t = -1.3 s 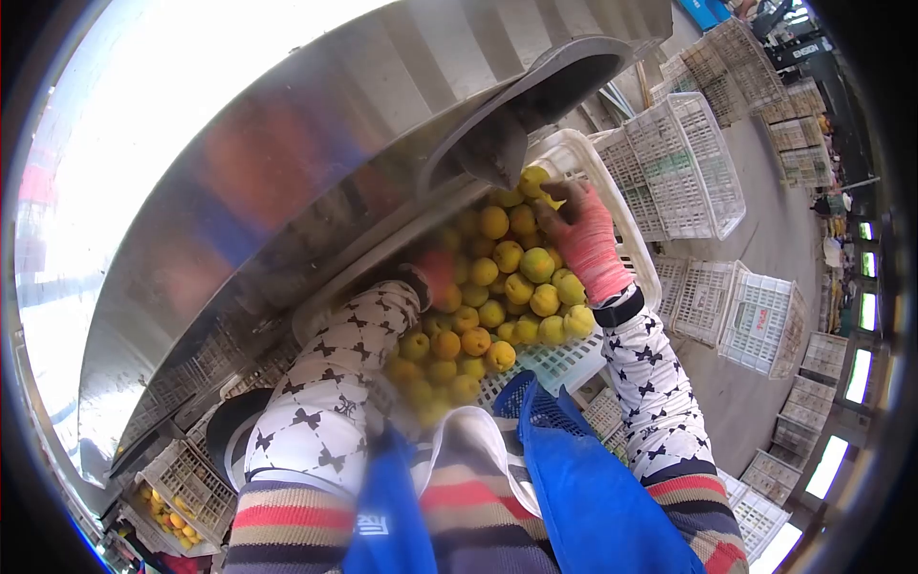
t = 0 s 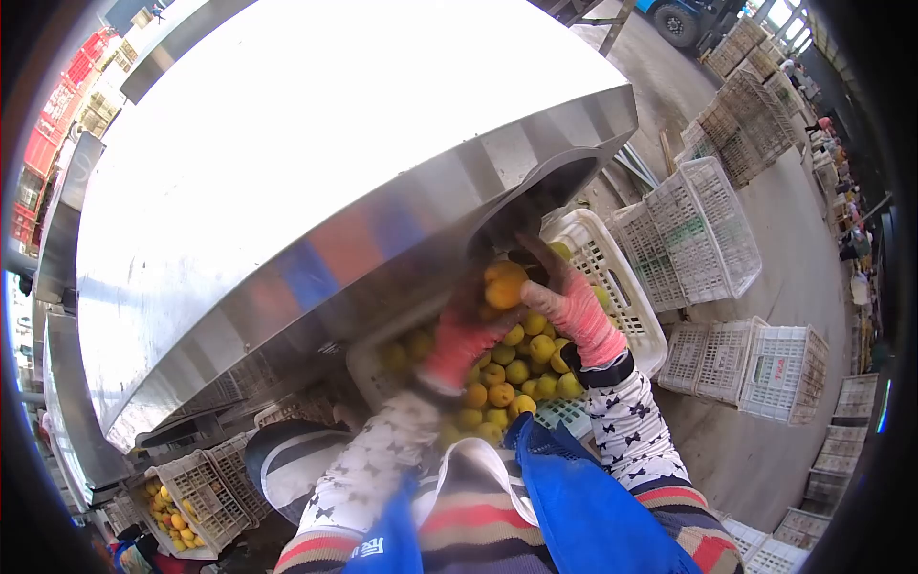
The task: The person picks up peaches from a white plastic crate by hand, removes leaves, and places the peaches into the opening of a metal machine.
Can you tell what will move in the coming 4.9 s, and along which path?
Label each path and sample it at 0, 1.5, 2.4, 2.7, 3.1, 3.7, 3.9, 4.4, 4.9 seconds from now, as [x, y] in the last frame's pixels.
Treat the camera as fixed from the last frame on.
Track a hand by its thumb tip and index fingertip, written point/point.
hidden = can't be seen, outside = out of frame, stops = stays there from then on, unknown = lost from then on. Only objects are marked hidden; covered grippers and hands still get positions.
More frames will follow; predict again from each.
pale yellow peach: hidden [585, 369] [607, 367] [609, 367] [605, 365] [607, 360] [581, 372] [552, 359] [567, 353]
orange-yellow peach: hidden [473, 391] [509, 382] [535, 373] [527, 360] [531, 356] [521, 357] [512, 356] [502, 347]
left hand: [525, 306]/[498, 258] [472, 363]/[458, 354] [516, 388]/[496, 375] [543, 379]/[521, 377] [536, 362]/[517, 365] [536, 353]/[535, 368] [524, 355]/[538, 369] [515, 351]/[524, 354] [496, 358]/[518, 353]
right hand: [524, 292]/[517, 246] [584, 382]/[595, 363] [602, 382]/[616, 347] [604, 384]/[616, 347] [598, 382]/[613, 345] [602, 379]/[616, 341] [575, 387]/[588, 355] [548, 375]/[554, 344] [557, 373]/[563, 339]

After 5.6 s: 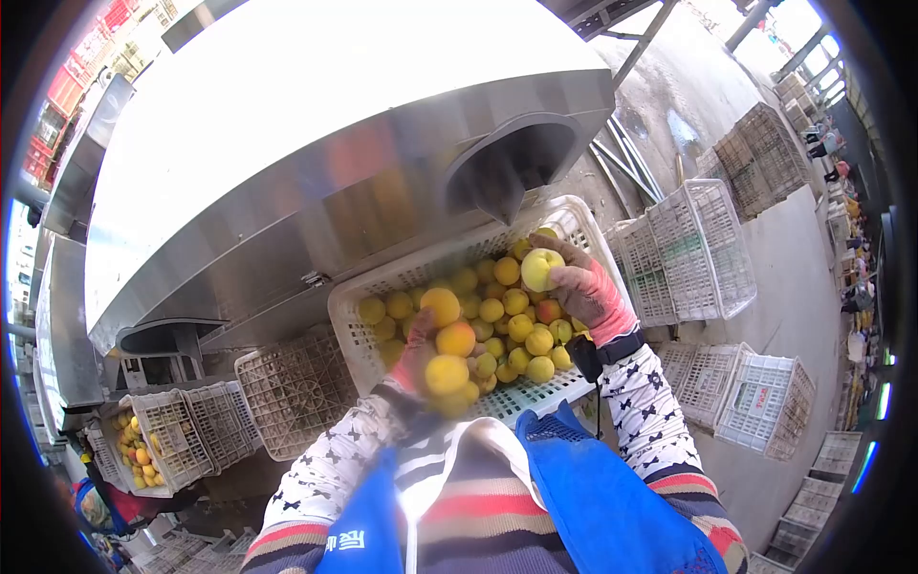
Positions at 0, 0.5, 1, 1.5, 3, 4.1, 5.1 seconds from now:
pale yellow peach: [541, 268] [504, 202] hidden hidden hidden hidden hidden
orange-yellow peach: [439, 306] [430, 310] [449, 296] [511, 246] hidden hidden hidden
yellow peach: [446, 375] [441, 379] [447, 374] [442, 367] [464, 279] hidden hidden
golden creased peach: hidden hidden hidden hidden hidden [511, 295] [538, 209]
left hand: [426, 305]/[464, 317] [409, 312]/[453, 313] [428, 299]/[476, 307] [440, 325]/[467, 341] [455, 258]/[471, 259] [468, 313]/[460, 297] [515, 318]/[516, 295]
right hand: [558, 271]/[534, 241] [493, 216]/[521, 173] [490, 250]/[499, 204] [500, 274]/[520, 216] [475, 186]/[493, 148] [513, 296]/[521, 285] [523, 236]/[551, 180]

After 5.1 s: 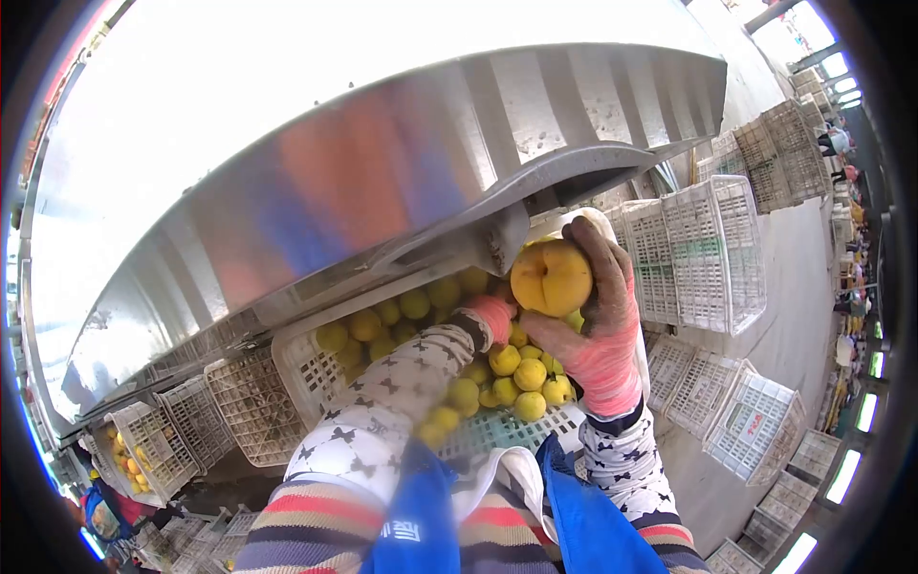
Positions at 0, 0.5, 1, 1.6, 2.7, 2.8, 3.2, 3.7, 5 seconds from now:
golden creased peach: [551, 277] [480, 236] hidden hidden hidden hidden hidden hidden hidden
yellow peach: hidden hidden hidden [482, 363] [457, 385] [468, 379] [488, 238] hidden hidden
large yellow peach: hidden [479, 341] [515, 355] [445, 346] [373, 390] [368, 374] [386, 333] [454, 318] hidden
yellow peach: hidden hidden [493, 386] [443, 398] [387, 450] [383, 436] [390, 400] [445, 411] [440, 361]
left hand: [503, 344]/[507, 311] [488, 359]/[484, 328] [525, 353]/[530, 358] [407, 337]/[480, 339] [300, 414]/[413, 359] [290, 380]/[405, 353] [326, 335]/[418, 330] [421, 347]/[458, 293] [413, 383]/[440, 322]
right hand: [521, 322]/[578, 226] [459, 262]/[497, 198] [583, 273]/[597, 240] [514, 399]/[527, 313] [440, 425]/[473, 336] [447, 418]/[485, 333] [469, 255]/[521, 202] [418, 372]/[489, 283] [429, 396]/[459, 308]

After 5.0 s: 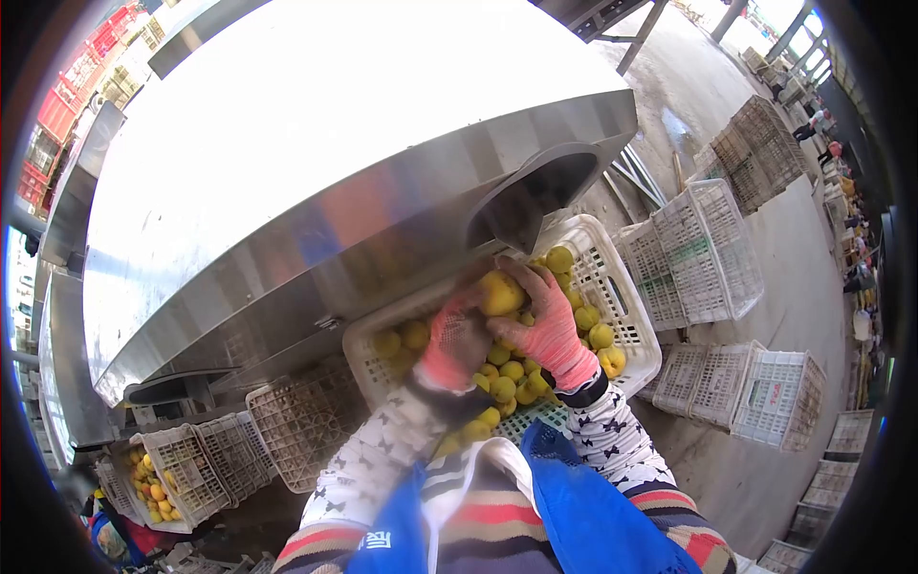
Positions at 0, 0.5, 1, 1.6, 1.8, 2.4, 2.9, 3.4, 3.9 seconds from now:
yellow peach: [499, 293] [524, 229] hidden hidden hidden hidden hidden hidden hidden
yellow-green peach: hidden hidden hidden hidden hidden hidden hidden [558, 292] [516, 221]
left hand: [487, 296]/[498, 264] [479, 318]/[469, 291] [487, 350]/[477, 340] [475, 329]/[475, 326] [496, 336]/[486, 336] [497, 348]/[481, 341] [488, 357]/[478, 350] [495, 346]/[496, 347] [496, 345]/[496, 349]
right hand: [491, 330]/[507, 260] [515, 246]/[537, 205] [533, 310]/[532, 292] [585, 286]/[554, 276] [588, 270]/[571, 247] [484, 210]/[512, 186] [515, 324]/[512, 316] [576, 279]/[543, 283] [509, 237]/[527, 202]

